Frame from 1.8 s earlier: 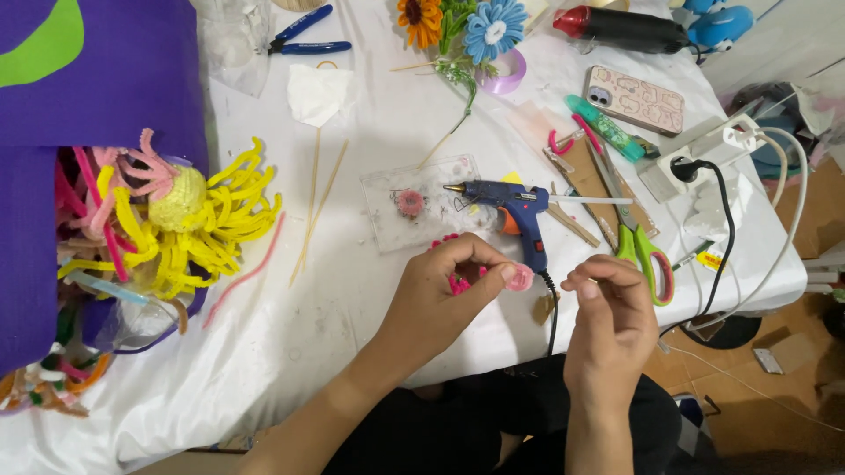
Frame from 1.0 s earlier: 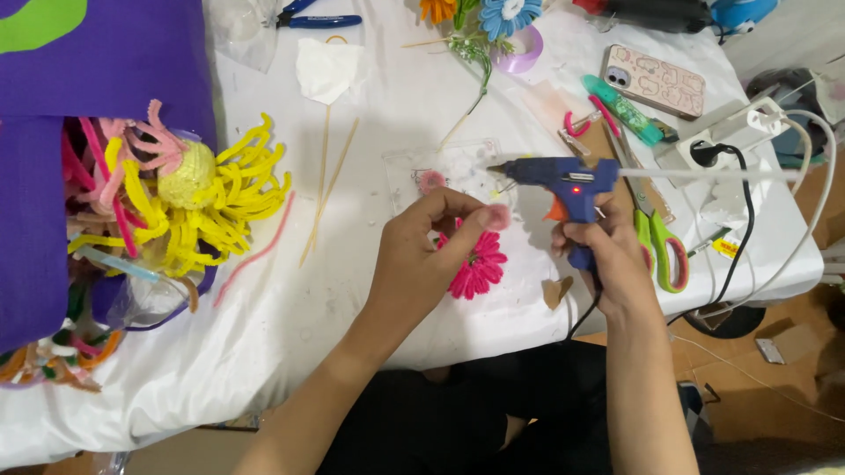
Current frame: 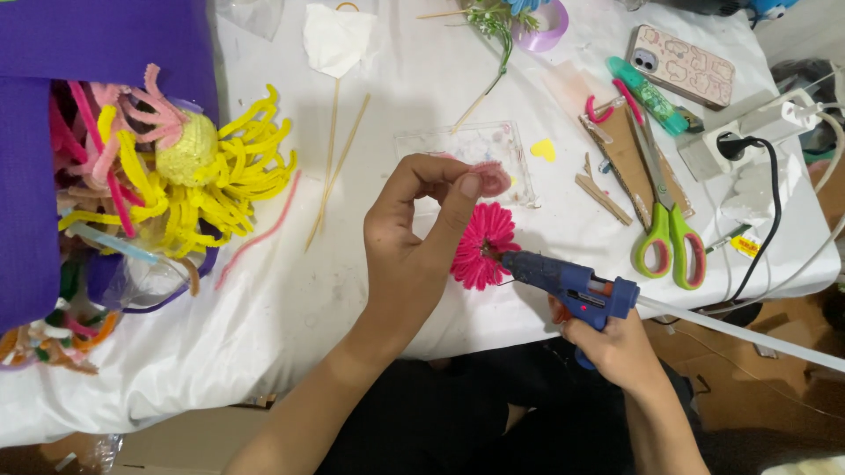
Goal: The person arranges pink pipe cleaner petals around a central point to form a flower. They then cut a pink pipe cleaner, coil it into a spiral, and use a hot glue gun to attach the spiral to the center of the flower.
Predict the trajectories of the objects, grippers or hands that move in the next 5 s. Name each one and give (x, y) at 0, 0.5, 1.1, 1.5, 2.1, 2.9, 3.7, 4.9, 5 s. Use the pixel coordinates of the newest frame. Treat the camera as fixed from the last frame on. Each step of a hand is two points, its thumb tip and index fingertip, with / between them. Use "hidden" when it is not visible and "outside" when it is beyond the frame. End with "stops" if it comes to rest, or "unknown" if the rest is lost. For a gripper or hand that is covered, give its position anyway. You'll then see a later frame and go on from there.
blue hot glue gun: (578, 285) (587, 273) (594, 291) (585, 302) (577, 281) (619, 281) (622, 267) (564, 178) (564, 178)
light pink pipe cleaner spiral: (490, 179) (492, 181) (493, 181) (493, 180) (495, 181) (504, 185) (502, 184) (548, 227) (553, 233)
left hand: (473, 181)/(475, 185) (474, 182)/(479, 191) (475, 183)/(481, 191) (475, 182)/(481, 188) (480, 182)/(483, 191) (490, 185)/(494, 191) (488, 184)/(491, 190) (535, 224)/(551, 224) (532, 224)/(549, 229)
right hand: (568, 322)/(556, 316) (574, 308)/(562, 305) (580, 328)/(570, 320) (570, 335)/(563, 325) (561, 316)/(556, 314) (591, 319)/(582, 300) (595, 300)/(592, 281) (588, 225)/(575, 218) (585, 226)/(567, 226)

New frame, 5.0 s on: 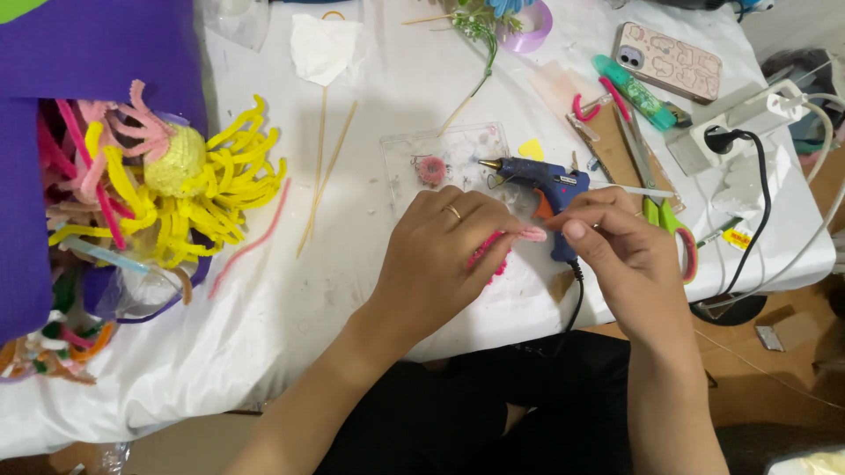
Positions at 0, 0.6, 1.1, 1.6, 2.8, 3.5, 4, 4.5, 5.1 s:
light pink pipe cleaner spiral: (532, 234) (539, 237) (537, 242) (512, 245) (470, 245) (473, 247) (479, 249) (490, 249) (537, 275)
hot pink pipe cleaner flower: (486, 251) (486, 251) (486, 251) (486, 251) (486, 251) (486, 251) (475, 248) (484, 250) (540, 271)
left hand: (511, 224)/(527, 229) (525, 230)/(519, 246) (531, 236)/(518, 251) (488, 230)/(520, 220) (450, 258)/(462, 204) (456, 229)/(435, 219) (473, 220)/(452, 229) (469, 229)/(468, 231) (517, 247)/(518, 255)
right hand: (567, 225)/(550, 225) (551, 252)/(544, 222) (539, 258)/(535, 228) (513, 253)/(517, 231) (479, 253)/(476, 240) (543, 246)/(543, 218) (495, 266)/(513, 214) (501, 262)/(512, 203) (527, 292)/(533, 248)

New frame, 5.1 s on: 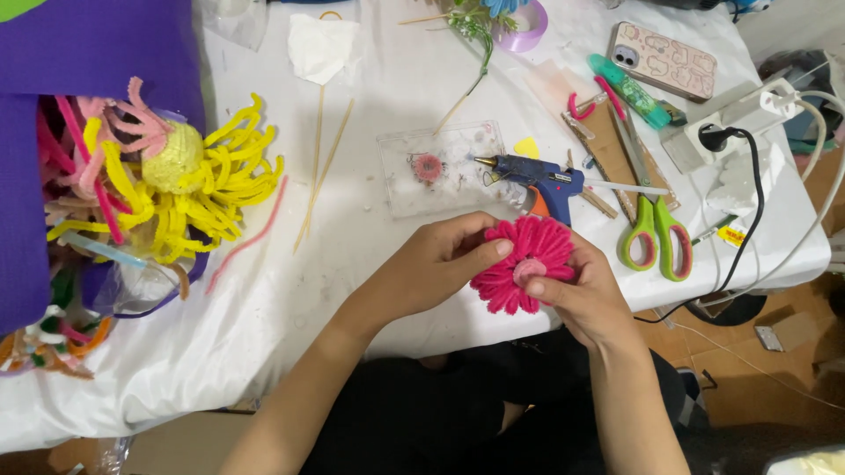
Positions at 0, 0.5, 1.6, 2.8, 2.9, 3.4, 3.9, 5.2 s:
light pink pipe cleaner spiral: (528, 272) (535, 283) (536, 277) (524, 266) (525, 264) (531, 271) (527, 265) (539, 253)
hot pink pipe cleaner flower: (524, 265) (535, 276) (542, 272) (529, 259) (530, 257) (540, 266) (537, 259) (573, 246)
left hand: (508, 244)/(510, 253) (518, 260)/(515, 277) (524, 295)/(527, 259) (511, 278)/(508, 257) (513, 274)/(510, 254) (515, 283)/(516, 265) (510, 277)/(509, 258) (517, 262)/(527, 233)
right hand: (519, 289)/(526, 246) (522, 287)/(534, 261) (539, 269)/(547, 249) (514, 276)/(542, 209) (522, 276)/(554, 209) (552, 264)/(550, 259) (580, 258)/(582, 253) (586, 244)/(595, 246)

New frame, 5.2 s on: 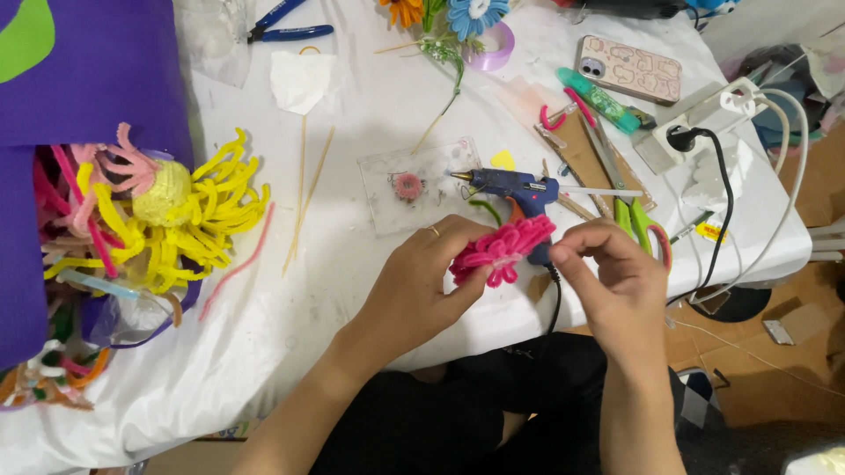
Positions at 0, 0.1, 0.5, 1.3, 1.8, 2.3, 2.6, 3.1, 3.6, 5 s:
light pink pipe cleaner spiral: (506, 260) (504, 261) (505, 266) (489, 240) (496, 247) (489, 248) (490, 256) (490, 246) (475, 234) (478, 264)
hot pink pipe cleaner flower: (502, 251) (499, 252) (502, 255) (477, 233) (483, 236) (476, 241) (480, 247) (480, 241) (464, 228) (474, 266)
left hand: (488, 269)/(495, 242) (488, 268)/(492, 241) (489, 272)/(494, 246) (470, 254)/(467, 224) (483, 257)/(480, 226) (473, 259)/(471, 230) (478, 260)/(477, 236) (473, 258)/(474, 228) (461, 246)/(455, 216) (475, 267)/(472, 208)
right hand: (556, 248)/(563, 249) (584, 240)/(591, 240) (578, 235)/(582, 236) (556, 260)/(558, 260) (491, 261)/(501, 264) (554, 224)/(566, 220) (529, 230)/(538, 222) (493, 283)/(508, 267) (575, 264)/(578, 266) (483, 308)/(487, 321)

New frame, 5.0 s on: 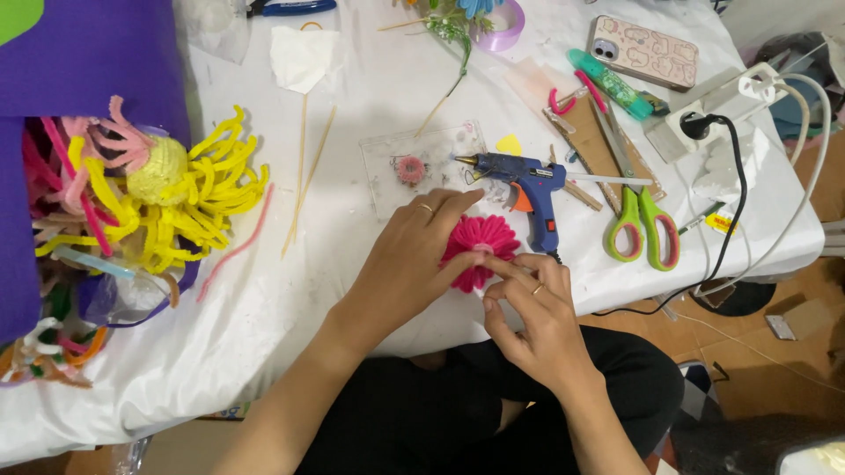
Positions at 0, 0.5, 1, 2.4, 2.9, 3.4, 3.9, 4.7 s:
blue hot glue gun: (524, 174) (524, 174) (524, 174) (524, 174) (524, 174) (524, 174) (537, 171) (684, 258)
light pink pipe cleaner spiral: (482, 251) hidden hidden hidden (456, 243) (456, 243) (456, 243) hidden
hot pink pipe cleaner flower: (479, 251) (451, 243) stops
light pink pipe cleaner ring: (409, 169) (409, 169) (409, 169) (409, 169) (409, 169) (415, 171) (426, 182) (474, 229)
left hand: (479, 253)/(478, 192) (518, 280)/(537, 266) (529, 286)/(513, 277) (511, 279)/(528, 268) (415, 208)/(396, 203) (413, 181)/(418, 157) (424, 186)/(435, 159) (457, 239)/(481, 195)
right hand: (486, 296)/(490, 308) (537, 295)/(538, 290) (590, 304)/(584, 310) (587, 272)/(591, 319) (585, 289)/(572, 294) (556, 226)/(572, 207) (548, 214)/(575, 195) (669, 298)/(653, 278)

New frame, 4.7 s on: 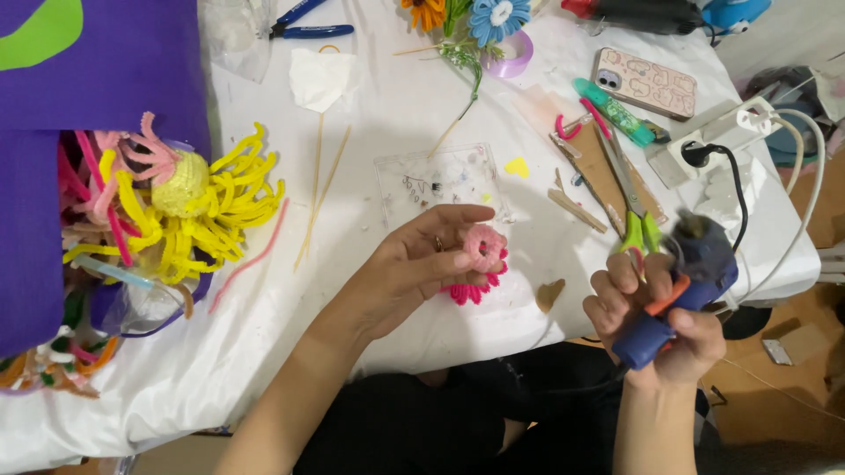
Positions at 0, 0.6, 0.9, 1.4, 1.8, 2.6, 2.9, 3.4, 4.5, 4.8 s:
blue hot glue gun: (689, 280) (624, 345) (614, 350) (627, 353) (616, 330) (597, 322) (588, 315) (587, 314) (589, 320) (587, 325)
light pink pipe cleaner ring: (483, 247) (492, 267) (495, 267) (475, 246) (477, 245) (478, 259) (483, 254) (489, 265) (481, 251) (481, 252)
left hand: (467, 256)/(490, 214) (486, 279)/(502, 245) (487, 285)/(499, 249) (466, 243)/(474, 235) (466, 247)/(462, 252) (465, 255)/(486, 237) (467, 257)/(493, 225) (479, 270)/(491, 243) (469, 258)/(482, 234) (471, 260)/(483, 235)
right hand: (672, 318)/(656, 298) (581, 359)/(582, 307) (579, 367)/(575, 353) (593, 376)/(590, 365) (584, 361)/(585, 351) (568, 347)/(570, 338) (565, 344)/(564, 335) (561, 344)/(560, 335) (567, 351)/(569, 347) (562, 357)/(569, 354)

